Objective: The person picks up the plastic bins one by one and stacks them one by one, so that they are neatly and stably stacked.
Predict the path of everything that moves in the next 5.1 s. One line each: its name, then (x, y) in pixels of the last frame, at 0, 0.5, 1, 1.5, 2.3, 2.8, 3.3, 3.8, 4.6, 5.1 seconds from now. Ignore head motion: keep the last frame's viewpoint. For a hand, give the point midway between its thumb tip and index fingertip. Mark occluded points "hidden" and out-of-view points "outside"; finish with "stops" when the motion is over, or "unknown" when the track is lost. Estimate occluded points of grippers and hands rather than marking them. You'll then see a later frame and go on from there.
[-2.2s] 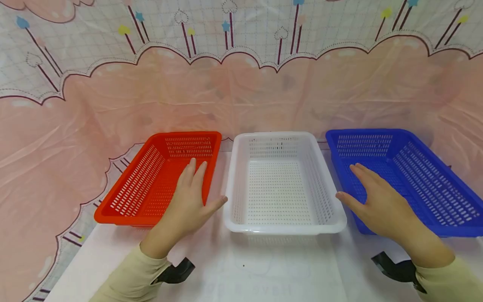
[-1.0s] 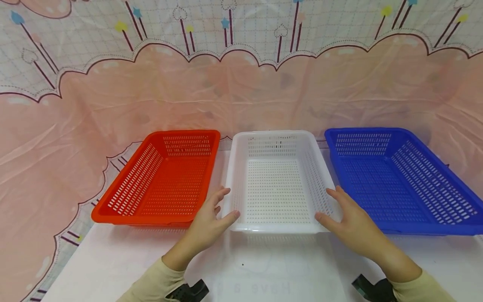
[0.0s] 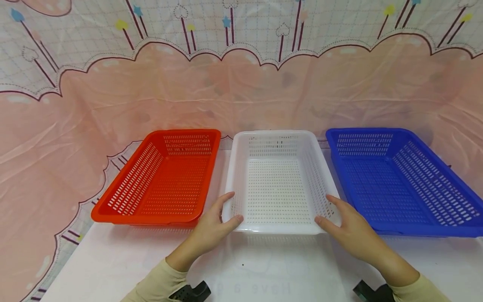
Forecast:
white plastic basket: (279, 181) (280, 184) (283, 184) (275, 175) (247, 159) (230, 158) (212, 154) (194, 154) (171, 154) (161, 159)
left hand: (233, 204) (233, 207) (229, 207) (214, 204) (176, 187) (155, 183) (132, 176) (111, 179) (90, 184) (73, 186)
right hand: (316, 206) (319, 210) (331, 207) (329, 199) (301, 189) (283, 187) (262, 184) (238, 180) (206, 182) (190, 183)

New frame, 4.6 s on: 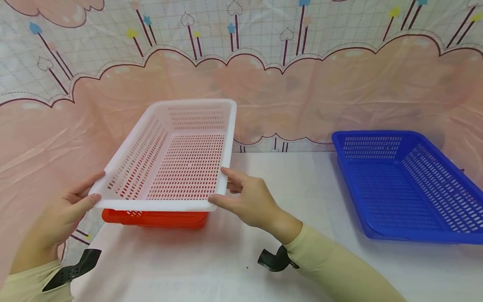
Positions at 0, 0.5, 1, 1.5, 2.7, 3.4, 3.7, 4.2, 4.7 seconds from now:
white plastic basket: (177, 157) (167, 162) (168, 166) (173, 174) (176, 180) (192, 175) (212, 173) (243, 176) (263, 181)
red plastic basket: (173, 181) (173, 181) (173, 181) (173, 181) (175, 184) (191, 179) (211, 178) (243, 180) (262, 185)
left hand: (100, 185) (85, 187) (89, 189) (100, 196) (118, 198) (134, 197) (154, 198) (189, 203) (209, 209)
right hand: (211, 184) (195, 185) (193, 187) (198, 191) (197, 204) (224, 196) (249, 195) (286, 200) (308, 204)

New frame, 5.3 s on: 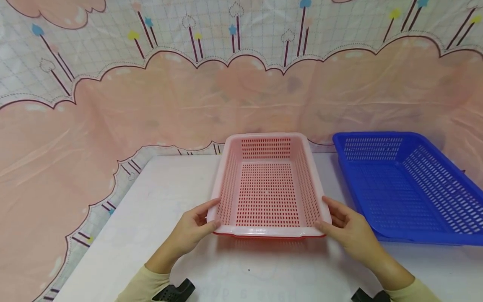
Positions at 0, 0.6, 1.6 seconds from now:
left hand: (215, 211) (216, 210) (225, 199)
right hand: (313, 208) (314, 209) (333, 208)

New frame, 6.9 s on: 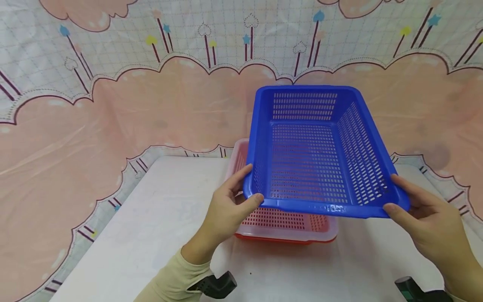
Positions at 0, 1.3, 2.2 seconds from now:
blue plastic basket: (315, 153) (283, 173) (288, 177)
left hand: (249, 181) (224, 189) (231, 193)
right hand: (381, 190) (333, 194) (339, 200)

